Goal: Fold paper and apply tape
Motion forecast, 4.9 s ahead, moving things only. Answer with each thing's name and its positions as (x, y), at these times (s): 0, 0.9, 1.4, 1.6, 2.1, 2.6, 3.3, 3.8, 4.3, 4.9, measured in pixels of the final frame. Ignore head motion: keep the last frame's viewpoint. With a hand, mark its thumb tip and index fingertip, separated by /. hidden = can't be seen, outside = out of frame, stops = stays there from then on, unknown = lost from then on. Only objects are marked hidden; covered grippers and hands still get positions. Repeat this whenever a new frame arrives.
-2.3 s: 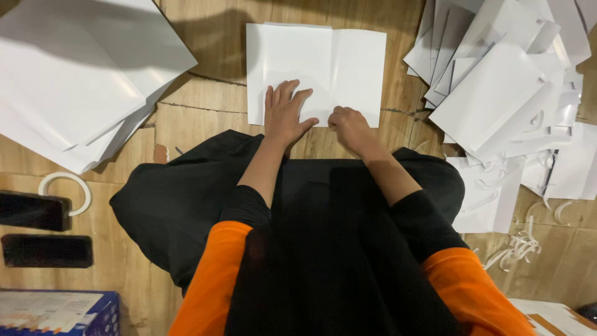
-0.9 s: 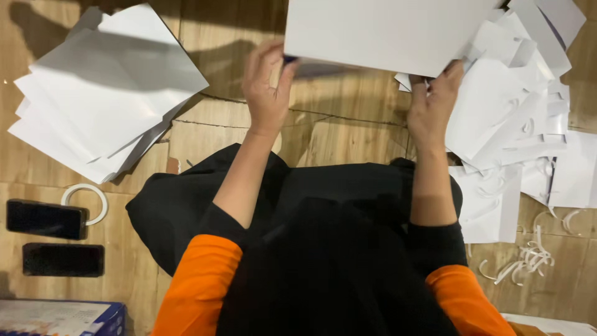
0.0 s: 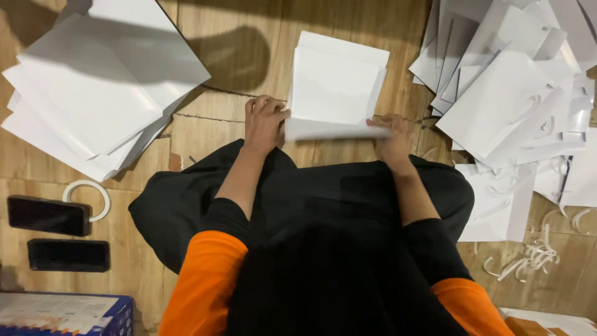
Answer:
white paper envelope blank: (336, 93) (335, 77) (328, 75) (330, 74) (330, 77) (323, 90) (315, 92) (316, 93) (331, 97) hidden
white paper envelope blank: (110, 73) (110, 73) (110, 73) (110, 73) (110, 73) (110, 73) (110, 73) (110, 73) (110, 73) (108, 86)
left hand: (284, 117)/(290, 113) (290, 112)/(281, 108) (291, 109)/(293, 73) (292, 108)/(291, 71) (292, 110)/(282, 56) (318, 124)/(324, 91) (348, 129)/(356, 110) (339, 122)/(345, 104) (305, 108)/(306, 85) (136, 120)/(134, 121)
right hand: (373, 132)/(371, 122) (293, 91)/(312, 37) (292, 84)/(302, 75) (293, 81)/(304, 72) (295, 74)/(314, 53) (375, 113)/(370, 106) (362, 80)/(377, 81) (355, 135)/(377, 110) (372, 107)/(385, 102) (376, 133)/(383, 117)

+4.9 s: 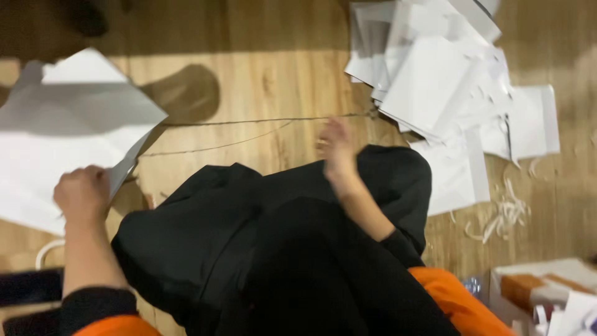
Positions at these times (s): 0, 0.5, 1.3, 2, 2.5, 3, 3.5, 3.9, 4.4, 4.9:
white paper envelope blank: (70, 145) (254, 93) (276, 89) (279, 118) (276, 121) stops
white tape roll: (56, 259) (56, 259) (56, 259) (56, 259) (56, 259) (56, 259) (53, 260) (76, 253) (231, 153) (276, 87)
left hand: (103, 171)/(101, 173) (263, 138)/(264, 136) (257, 116)/(235, 99) (265, 103)/(251, 82) (268, 105)/(253, 81) (229, 130)/(223, 121) (76, 249)/(66, 250) (32, 263)/(45, 248) (235, 132)/(232, 141) (289, 78)/(288, 82)
right hand: (328, 134)/(331, 119) (276, 131)/(275, 131) (275, 102)/(282, 71) (306, 82)/(305, 79) (300, 81)/(306, 74) (287, 126)/(294, 100) (280, 139)/(289, 114) (276, 137)/(276, 123) (289, 136)/(288, 140) (338, 80)/(336, 86)

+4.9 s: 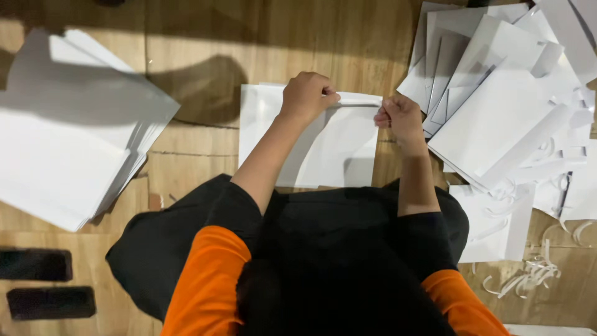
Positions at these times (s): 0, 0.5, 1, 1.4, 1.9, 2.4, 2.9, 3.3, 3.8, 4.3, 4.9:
white tape roll: (315, 105) (319, 108) (314, 114) (316, 113) (317, 114) (300, 125) (146, 195) (20, 275) (26, 218) stops
left hand: (332, 97)/(330, 101) (326, 94)/(324, 101) (322, 94)/(323, 101) (320, 93)/(320, 101) (327, 95)/(325, 94) (311, 105)/(312, 97) (123, 186)/(120, 179) outside (151, 156)/(130, 127) (307, 166)/(303, 128) (309, 165)/(303, 127)
right hand: (387, 100)/(382, 106) (384, 100)/(380, 105) (383, 99)/(379, 103) (381, 98)/(379, 104) (336, 93)/(337, 90) (334, 95)/(336, 95) (332, 94)/(332, 91) (332, 134)/(333, 130) (340, 113)/(335, 112) (336, 90)/(335, 91) (340, 85)/(341, 86)

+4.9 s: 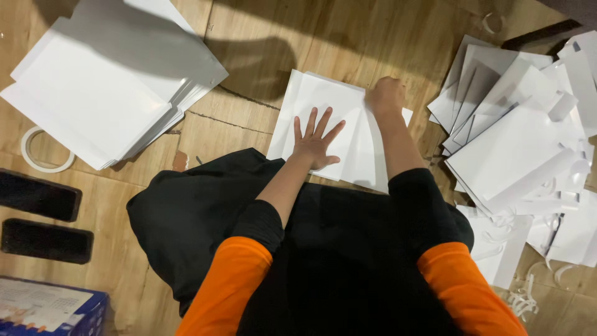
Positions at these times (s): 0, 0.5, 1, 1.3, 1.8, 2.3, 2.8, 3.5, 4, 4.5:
white paper envelope blank: (338, 132) (338, 132) (338, 132) (345, 106) stops
white tape roll: (49, 148) (49, 148) (49, 148) (49, 148) (49, 148) (49, 148) (49, 148) (49, 148) (19, 168) (317, 182)
left hand: (340, 157)/(342, 121) (340, 159)/(342, 122) (341, 159)/(343, 123) (342, 133)/(347, 99) (340, 154)/(339, 124) (338, 151)/(338, 123) (338, 151)/(338, 125) (67, 202)/(52, 194) (16, 170)/(6, 165) (310, 167)/(309, 184)
right hand: (379, 92)/(379, 94) (375, 97)/(374, 100) (444, 93)/(420, 93) (592, 177)/outside (350, 157)/(352, 153) (362, 156)/(362, 149) (370, 175)/(369, 157) (398, 157)/(407, 151) (406, 164)/(411, 152) (368, 165)/(332, 170)

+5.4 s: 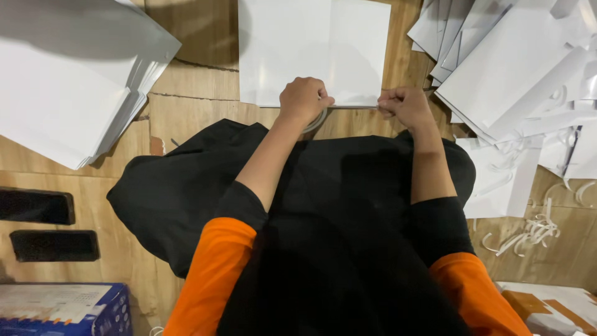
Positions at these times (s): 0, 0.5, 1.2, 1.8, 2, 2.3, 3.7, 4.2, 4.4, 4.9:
white tape roll: (309, 115) (306, 119) (307, 121) (310, 119) (312, 119) (307, 122) (26, 166) stops
left hand: (328, 99)/(323, 101) (326, 102)/(321, 104) (324, 102)/(320, 107) (323, 103)/(320, 109) (325, 101)/(319, 104) (318, 99)/(315, 80) (306, 118)/(305, 84) (300, 105)/(307, 82) stops
right hand: (380, 104)/(380, 99) (378, 104)/(385, 98) (381, 105)/(385, 101) (377, 99)/(374, 99) (335, 103)/(334, 100) (330, 102)/(336, 99) (314, 110)/(316, 105) (313, 112)/(313, 111) (312, 111)/(312, 111) (307, 111)/(311, 109)

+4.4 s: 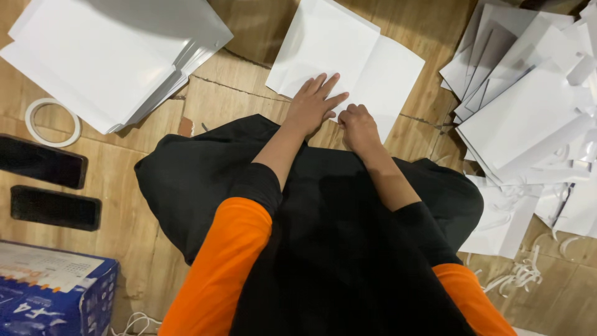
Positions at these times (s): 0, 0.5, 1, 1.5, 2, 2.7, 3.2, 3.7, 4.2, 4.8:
white paper envelope blank: (344, 68) (344, 68) (333, 82) (333, 92) (335, 92) (365, 60) (359, 70) (357, 73) stops
left hand: (335, 115)/(347, 95) (335, 113)/(347, 95) (340, 100)/(344, 70) (347, 81)/(348, 32) (349, 79)/(349, 34) (321, 58)/(311, 34) (334, 68)/(322, 43) (340, 35)/outside (318, 91)/(319, 64) (308, 100)/(315, 72)
right hand: (342, 125)/(343, 125) (341, 123)/(345, 123) (528, 119)/(534, 108) (376, 46)/(375, 46) (375, 44)/(377, 44) (389, 103)/(393, 94) (330, 76)/(336, 44) (326, 71)/(337, 43) (421, 78)/(417, 71) (396, 124)/(395, 90)

